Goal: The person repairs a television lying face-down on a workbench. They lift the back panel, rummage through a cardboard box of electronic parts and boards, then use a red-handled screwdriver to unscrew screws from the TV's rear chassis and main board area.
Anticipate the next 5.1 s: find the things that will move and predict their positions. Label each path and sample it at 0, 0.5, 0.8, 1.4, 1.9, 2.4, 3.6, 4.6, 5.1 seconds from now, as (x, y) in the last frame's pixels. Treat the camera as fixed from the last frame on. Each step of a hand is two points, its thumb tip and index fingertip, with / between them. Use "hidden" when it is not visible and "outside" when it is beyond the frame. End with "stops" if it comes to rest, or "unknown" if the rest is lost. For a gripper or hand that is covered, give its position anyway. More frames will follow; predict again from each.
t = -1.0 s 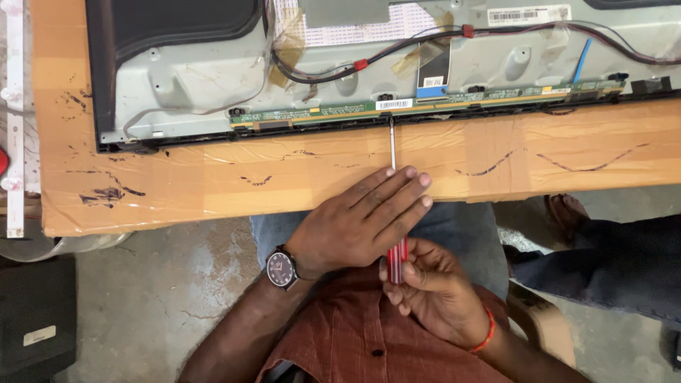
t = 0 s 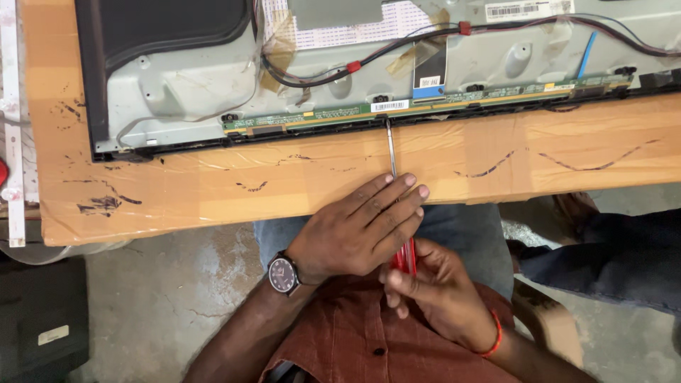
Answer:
red-handled screwdriver: (405, 255) (403, 255) (399, 263) (398, 261) (397, 261) (397, 262) (444, 245) (443, 229) (449, 249)
left hand: (399, 232)/(414, 207) (400, 228)/(411, 207) (402, 223)/(409, 205) (399, 228)/(398, 215) (399, 230)/(410, 209) (399, 223)/(407, 206) (457, 108)/(469, 67) outside unknown
right hand: (404, 267)/(389, 262) (405, 271)/(391, 266) (418, 265)/(389, 265) (416, 261)/(390, 248) (405, 270)/(401, 265) (412, 264)/(396, 266) (428, 282)/(429, 264) (433, 254)/(434, 237) (442, 270)/(440, 251)

